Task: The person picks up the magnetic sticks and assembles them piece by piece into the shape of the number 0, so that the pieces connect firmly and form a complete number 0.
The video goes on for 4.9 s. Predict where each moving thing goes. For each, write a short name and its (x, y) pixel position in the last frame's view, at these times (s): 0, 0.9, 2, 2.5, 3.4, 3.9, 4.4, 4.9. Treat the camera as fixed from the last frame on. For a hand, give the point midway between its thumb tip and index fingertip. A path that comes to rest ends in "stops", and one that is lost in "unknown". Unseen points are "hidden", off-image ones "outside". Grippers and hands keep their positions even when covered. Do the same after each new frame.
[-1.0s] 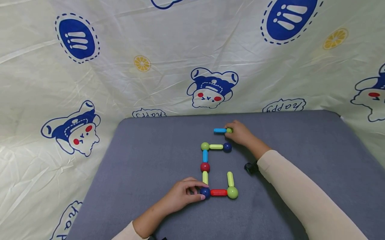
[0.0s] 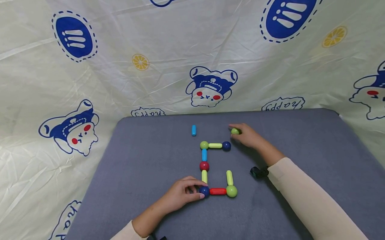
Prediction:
green magnetic ball: (235, 132) (231, 158) (228, 165) stops
right hand: (236, 130) (235, 156) (232, 163) (232, 164) (233, 164) (233, 162) (234, 150) (223, 137)

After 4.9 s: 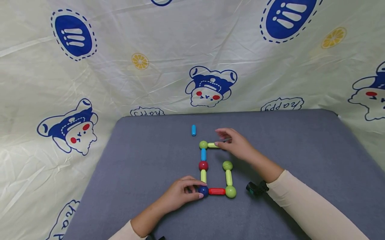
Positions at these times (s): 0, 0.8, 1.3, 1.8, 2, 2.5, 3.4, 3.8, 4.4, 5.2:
blue magnetic stick: (194, 130) (194, 130) (194, 130) (193, 130) (194, 130) (193, 130) (198, 112) (206, 118) (225, 138) (226, 152)
right hand: (222, 137) (205, 123) (201, 126) (200, 129) (199, 130) (200, 130) (205, 112) (213, 116) (230, 135) (231, 149)

